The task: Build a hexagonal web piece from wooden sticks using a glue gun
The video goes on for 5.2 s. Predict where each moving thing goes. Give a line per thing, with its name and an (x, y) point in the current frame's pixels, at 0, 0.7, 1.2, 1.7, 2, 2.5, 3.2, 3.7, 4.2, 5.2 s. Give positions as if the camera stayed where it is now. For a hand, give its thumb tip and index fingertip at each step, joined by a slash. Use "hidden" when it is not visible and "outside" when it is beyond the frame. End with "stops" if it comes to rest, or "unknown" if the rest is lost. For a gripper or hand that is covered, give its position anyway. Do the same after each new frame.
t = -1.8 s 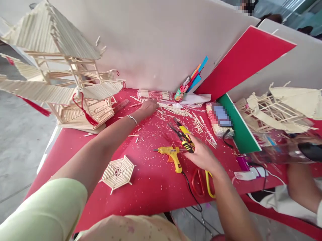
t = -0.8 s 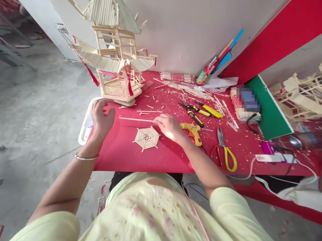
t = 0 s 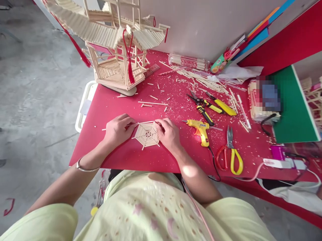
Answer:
black and yellow cutting pliers: (202, 106) (202, 106) (202, 106) (202, 106) (202, 106) (205, 100) (184, 119) (182, 116) (182, 116) (178, 129)
long wooden stick: (132, 125) (132, 125) (132, 125) (131, 124) (129, 117) (161, 98) (167, 93) (171, 96) (171, 97) (167, 105)
left hand: (135, 123)/(135, 125) (136, 123)/(134, 126) (135, 123)/(134, 126) (135, 123)/(133, 125) (133, 116)/(131, 118) (165, 101)/(158, 104) (170, 99)/(162, 103) (175, 103)/(169, 104) (175, 105)/(170, 107) (170, 112)/(161, 116)
right hand: (158, 125)/(155, 122) (158, 126)/(153, 122) (158, 125)/(153, 122) (156, 125)/(153, 122) (198, 123)/(198, 114) (207, 112)/(210, 108) (187, 141)/(183, 123) (184, 137)/(184, 113) (185, 135)/(183, 113) (177, 148)/(171, 134)

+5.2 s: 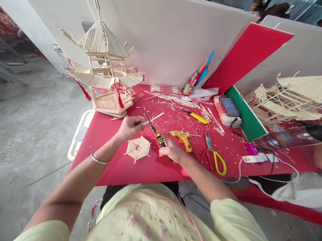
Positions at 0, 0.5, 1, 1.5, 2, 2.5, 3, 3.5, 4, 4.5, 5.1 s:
black and yellow cutting pliers: (159, 137) (156, 137) (153, 139) (164, 135) (175, 115) stops
yellow glue gun: (182, 137) (182, 137) (182, 137) (182, 137) (182, 137) (181, 136) (163, 130) (156, 126) (160, 123) (153, 130) (152, 130)
long wooden stick: (150, 120) (145, 120) (139, 122) (139, 127) stops
short wooden stick piece: hidden hidden hidden (138, 127) (132, 134) (137, 137) (138, 138) (137, 137) (138, 138) (131, 135) (129, 130)
left hand: (150, 124)/(145, 128) (144, 122)/(142, 127) (144, 121)/(143, 114) (141, 124)/(141, 124) (137, 129)/(135, 132) (138, 137)/(137, 139) (135, 137)/(137, 140) (134, 137)/(135, 141) (134, 138)/(134, 140) (132, 134)/(130, 136) (130, 128)/(128, 129)
right hand: (160, 153)/(155, 142) (158, 149)/(155, 134) (161, 155)/(148, 147) (164, 151)/(156, 142) (174, 120)/(181, 109) (183, 147)/(187, 140) (164, 139)/(166, 136) (154, 137)/(155, 135) (156, 134)/(159, 132) (151, 138)/(157, 133) (152, 136)/(156, 133)

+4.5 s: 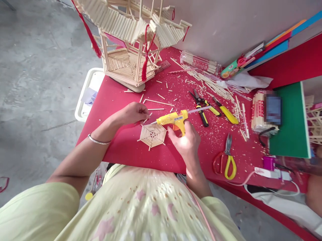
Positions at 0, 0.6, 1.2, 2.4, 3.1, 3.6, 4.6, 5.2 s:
yellow glue gun: (175, 120) (173, 119) (174, 119) (181, 114) (181, 114) (182, 114) (190, 127) (190, 127)
left hand: (149, 118)/(146, 120) (148, 110)/(145, 111) (150, 111)/(146, 112) (154, 121)/(150, 121) (152, 122)/(149, 122) (153, 121)/(149, 122) (148, 120)/(148, 122) (148, 120)/(147, 122)
right hand: (170, 128)/(180, 124) (173, 127)/(178, 124) (174, 127)/(180, 125) (179, 123)/(186, 119) (180, 123)/(186, 119) (179, 123)/(186, 119) (176, 140)/(181, 130) (154, 146)/(152, 137)

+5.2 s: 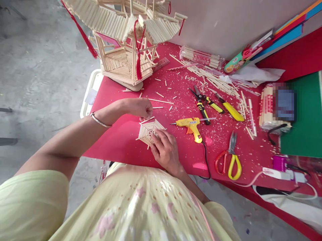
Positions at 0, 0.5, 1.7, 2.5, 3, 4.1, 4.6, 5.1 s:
long wooden stick: (157, 108) (157, 108) (157, 108) (157, 108) (157, 108) (157, 108) (157, 108) (149, 107)
left hand: (146, 119)/(145, 120) (147, 119)/(147, 120) (146, 120)/(146, 124) (147, 120)/(148, 123) (146, 120)/(148, 123) (146, 120)/(147, 124) (148, 117)/(148, 120) (139, 116)/(139, 115)

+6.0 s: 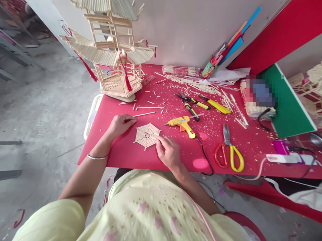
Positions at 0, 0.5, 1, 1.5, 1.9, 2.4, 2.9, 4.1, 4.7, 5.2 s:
long wooden stick: (143, 114) (143, 114) (142, 115) (142, 115) (142, 115) (143, 115) (135, 112) (136, 124) (139, 125) (139, 126)
left hand: (136, 121)/(136, 121) (132, 116)/(132, 117) (130, 114)/(130, 115) (130, 116)/(131, 116) (129, 116)/(131, 116) (135, 117)/(136, 116) (126, 120)/(131, 116) (130, 128)/(130, 128) (133, 128)/(133, 130) (134, 128)/(133, 130)
right hand: (159, 141)/(155, 137) (157, 144)/(153, 139) (159, 144)/(156, 138) (164, 143)/(161, 139) (164, 143)/(161, 140) (160, 146)/(156, 142) (155, 148)/(151, 145) (161, 145)/(158, 141) stops

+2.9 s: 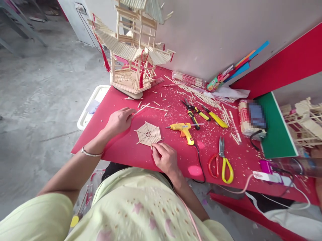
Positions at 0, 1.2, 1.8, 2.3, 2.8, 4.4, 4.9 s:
scissors with red and yellow handles: (221, 161) (221, 161) (221, 161) (221, 161) (221, 161) (216, 152) (158, 113)
long wooden stick: (141, 110) (140, 121) (142, 123) (143, 124) (145, 119) (159, 110) (152, 96)
left hand: (131, 116)/(136, 113) (133, 124)/(132, 125) (136, 125)/(135, 127) (137, 125)/(136, 127) (137, 124)/(136, 125) (160, 114)/(160, 109) (153, 103)/(154, 96)
right hand: (155, 149)/(151, 145) (162, 147)/(159, 141) (159, 146)/(157, 142) (160, 146)/(157, 142) (183, 143)/(181, 136) (198, 142)/(210, 128) (154, 118)/(162, 109)

